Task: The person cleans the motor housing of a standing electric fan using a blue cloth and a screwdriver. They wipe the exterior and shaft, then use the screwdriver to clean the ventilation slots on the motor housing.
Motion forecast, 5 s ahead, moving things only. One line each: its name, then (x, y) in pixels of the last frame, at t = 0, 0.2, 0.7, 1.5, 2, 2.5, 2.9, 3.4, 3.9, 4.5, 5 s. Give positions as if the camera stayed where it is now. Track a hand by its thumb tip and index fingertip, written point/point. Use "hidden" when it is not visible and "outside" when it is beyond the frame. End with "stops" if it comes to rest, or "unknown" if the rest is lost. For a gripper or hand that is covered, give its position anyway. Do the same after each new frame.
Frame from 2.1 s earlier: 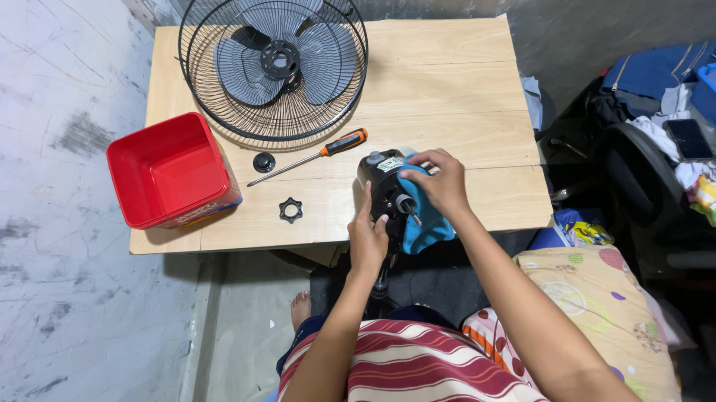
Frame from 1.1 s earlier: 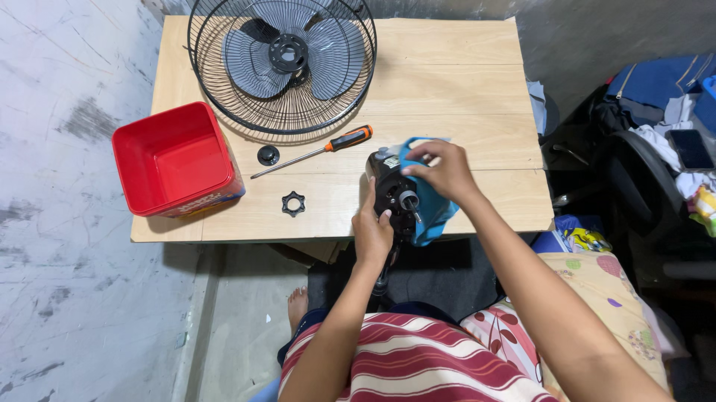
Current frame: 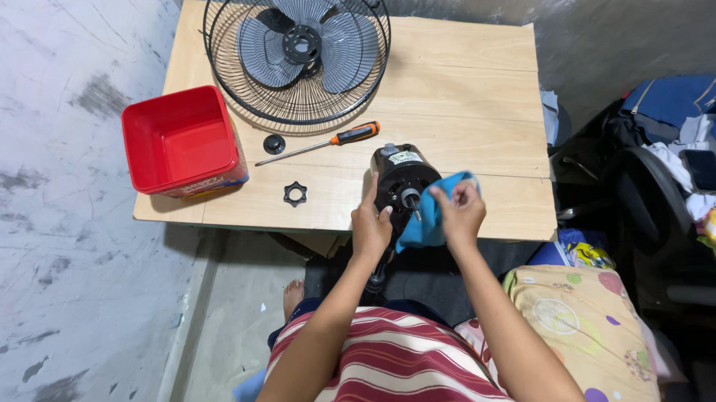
blue cloth: (427, 220) (424, 220) (406, 240) (401, 239) (405, 216) (391, 227) (393, 214) (391, 228) (392, 224) (401, 205) (397, 228)
left hand: (389, 210)/(373, 170) (391, 209)/(374, 169) (393, 228)/(375, 217) (400, 224)/(395, 219) (403, 185)/(393, 187) (380, 190)/(399, 160) (386, 195)/(414, 162) (386, 195)/(413, 162) (380, 189)/(410, 164) (385, 191)/(387, 164) (391, 211)/(366, 195)
right hand: (429, 188)/(447, 198) (428, 187)/(446, 198) (405, 222)/(413, 232) (415, 237)/(414, 233) (420, 218)/(414, 190) (412, 221)/(398, 196) (404, 209)/(411, 189) (409, 217)/(400, 199) (414, 221)/(397, 201) (410, 208)/(405, 189) (418, 234)/(411, 220)

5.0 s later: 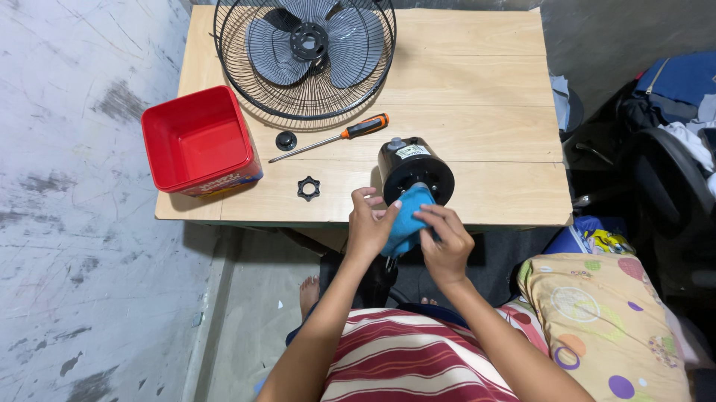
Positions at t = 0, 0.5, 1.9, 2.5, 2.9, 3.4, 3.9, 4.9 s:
blue cloth: (407, 219) (389, 242) (379, 211) (377, 194) (381, 208) (381, 221) (365, 163) (360, 206)
black fan stand with motor housing: (415, 171) (415, 171) (414, 170) (412, 167) (407, 170) (411, 168) (420, 164) (407, 214)
left hand: (401, 203)/(375, 189) (386, 214)/(388, 217) (405, 213)/(396, 179) (398, 207)/(398, 190) (385, 227)/(386, 202) (369, 188)/(374, 173) (408, 144)/(410, 142) (377, 206)/(368, 210)
right hand: (427, 225)/(420, 210) (441, 236)/(434, 228) (427, 175)/(434, 149) (425, 175)/(433, 149) (424, 172)/(430, 151) (427, 173)/(434, 152) (428, 175)/(435, 154) (442, 199)/(413, 211)

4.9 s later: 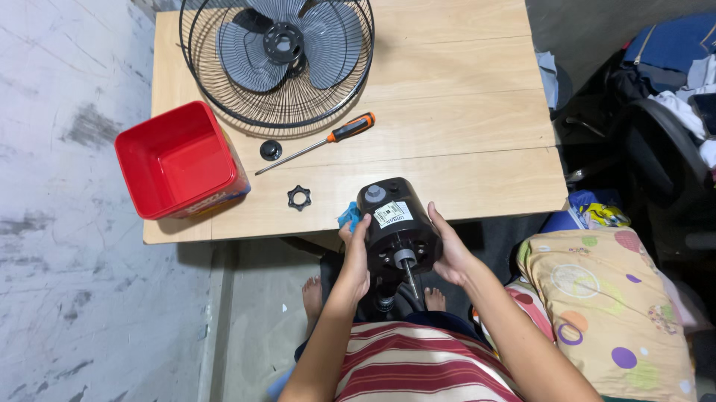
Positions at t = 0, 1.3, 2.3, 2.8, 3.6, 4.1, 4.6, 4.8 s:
blue cloth: (349, 218) (375, 251) (429, 269) (430, 274) (429, 275) (429, 273) (425, 281) (428, 287)
black fan stand with motor housing: (397, 226) (418, 241) (397, 216) (392, 215) (395, 217) (407, 211) (413, 209) (411, 207)
left hand: (366, 218)/(357, 219) (379, 247)/(381, 239) (404, 245)/(374, 217) (416, 249)/(381, 209) (418, 253)/(380, 211) (417, 258)/(378, 212) (414, 259)/(378, 213) (410, 262)/(385, 217)
right hand: (432, 204)/(404, 216) (451, 229)/(438, 230) (419, 225)/(428, 204) (418, 219)/(411, 203) (418, 221)/(415, 199) (443, 235)/(439, 217) (410, 255)/(419, 220) (408, 259)/(398, 239)

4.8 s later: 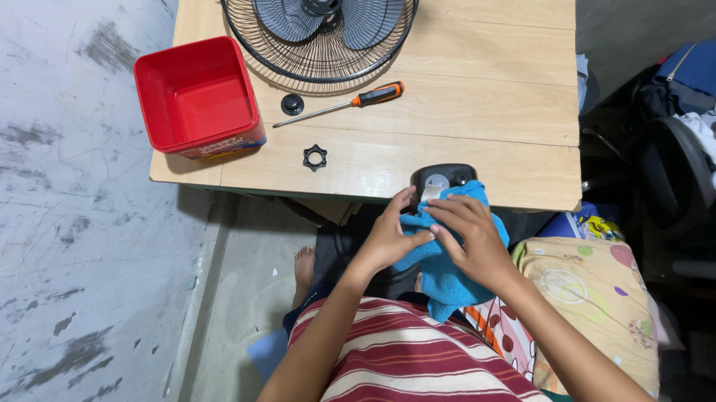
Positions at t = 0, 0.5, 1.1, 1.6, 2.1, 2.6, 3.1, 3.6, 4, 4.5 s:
blue cloth: (447, 262) (435, 245) (447, 225) (528, 208) (468, 212) (436, 271) (382, 341) (340, 338) (348, 326) (402, 268)
black fan stand with motor housing: (441, 183) hidden hidden (457, 217) (443, 233) (423, 338) (359, 393) outside (360, 381) (380, 339)
left hand: (431, 237)/(410, 190) (409, 188)/(394, 160) (398, 195)/(393, 181) (461, 205)/(399, 183) (464, 239)/(400, 196) (444, 369)/(390, 287) outside/(322, 373) outside/(323, 401) outside (369, 380)/(331, 356)
right hand: (434, 231)/(427, 210) (424, 198)/(425, 176) (485, 166)/(482, 155) (552, 202)/(540, 195) (494, 244)/(474, 223) (467, 287)/(438, 272) (403, 378)/(381, 357) (356, 345)/(340, 352) (361, 354)/(343, 326) (410, 287)/(389, 294)

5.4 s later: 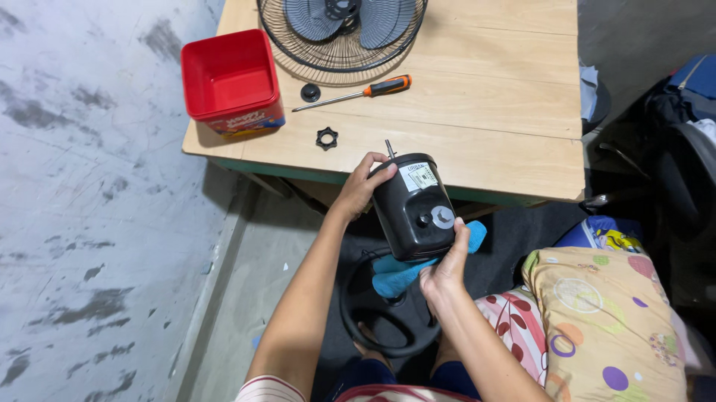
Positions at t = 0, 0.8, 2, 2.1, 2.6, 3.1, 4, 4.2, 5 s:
blue cloth: (405, 271) (403, 193) (415, 187) (415, 183) (416, 174) (409, 163) (376, 155) (378, 151) (439, 140)
black fan stand with motor housing: (412, 207) (400, 124) (399, 116) (398, 112) (386, 108) (369, 111) (336, 112) (337, 112) (337, 124)
left hand: (392, 167)/(389, 163) (384, 149)/(375, 141) (406, 128)/(378, 95) (405, 123)/(376, 93) (388, 109)/(358, 93) (364, 99)/(339, 97) (313, 94)/(310, 102) (315, 95)/(310, 101) (384, 170)/(352, 158)
right hand: (459, 218)/(436, 209) (444, 136)/(410, 145) (412, 140)/(433, 112) (411, 135)/(431, 110) (400, 118)/(414, 100) (379, 106)/(392, 92) (331, 100)/(350, 94) (344, 100)/(352, 94) (459, 97)/(486, 79)

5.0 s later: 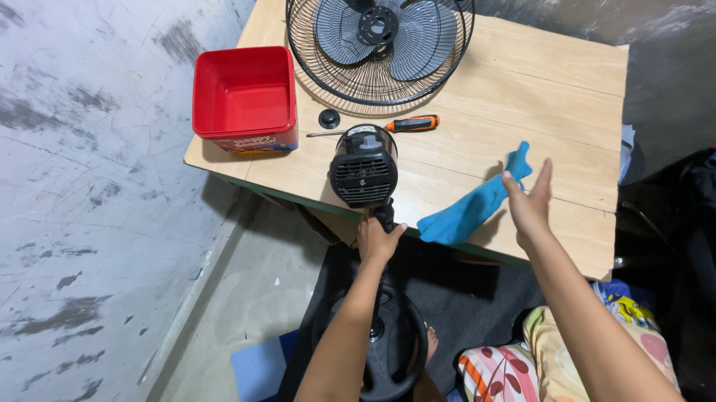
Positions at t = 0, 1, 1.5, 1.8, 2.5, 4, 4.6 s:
black fan stand with motor housing: (364, 168) (397, 165) (391, 170) (389, 169) (402, 170) (382, 172) (377, 171)
orange and black screwdriver: (388, 127) (388, 127) (356, 137) (448, 152) (438, 319) (433, 287) (419, 286)
left hand: (406, 226)/(374, 206) (424, 221)/(402, 200) (422, 221)/(398, 206) (415, 220)/(392, 207) (417, 223)/(396, 209) (361, 155)/(376, 171) (354, 154)/(366, 169)
right hand: (505, 171)/(538, 155) (480, 228)/(465, 235) (423, 145)/(418, 131) (454, 172)/(467, 169) (452, 357)/(443, 359) (437, 297)/(435, 318) (401, 284)/(414, 306)

